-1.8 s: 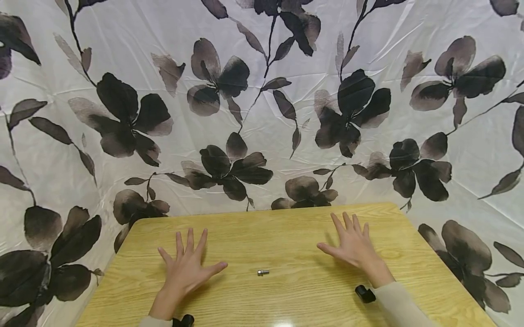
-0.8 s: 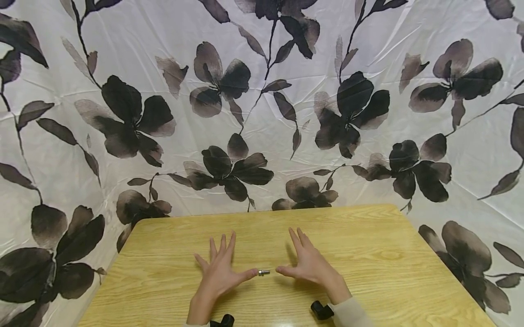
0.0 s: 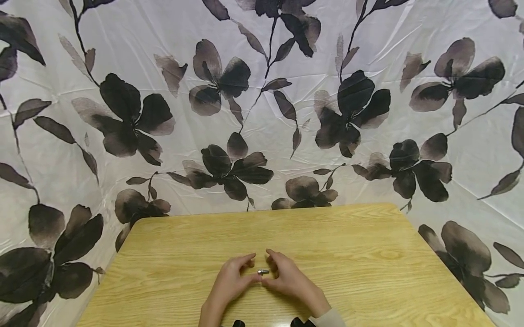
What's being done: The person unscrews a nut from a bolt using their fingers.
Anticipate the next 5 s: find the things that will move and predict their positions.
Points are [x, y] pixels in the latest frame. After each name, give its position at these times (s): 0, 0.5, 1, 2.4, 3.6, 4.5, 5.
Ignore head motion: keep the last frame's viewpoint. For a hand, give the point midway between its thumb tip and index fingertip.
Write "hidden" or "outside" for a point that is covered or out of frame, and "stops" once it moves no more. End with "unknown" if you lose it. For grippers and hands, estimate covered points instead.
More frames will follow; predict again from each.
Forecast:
silver metal bolt: [264, 272] [264, 272] [263, 274] [264, 249] stops
silver hex nut: [261, 272] [261, 272] [262, 274] [262, 249] stops
left hand: [252, 263] [251, 268] [252, 271] [255, 249] stops
right hand: [256, 262] [258, 270] [257, 272] [261, 243] stops

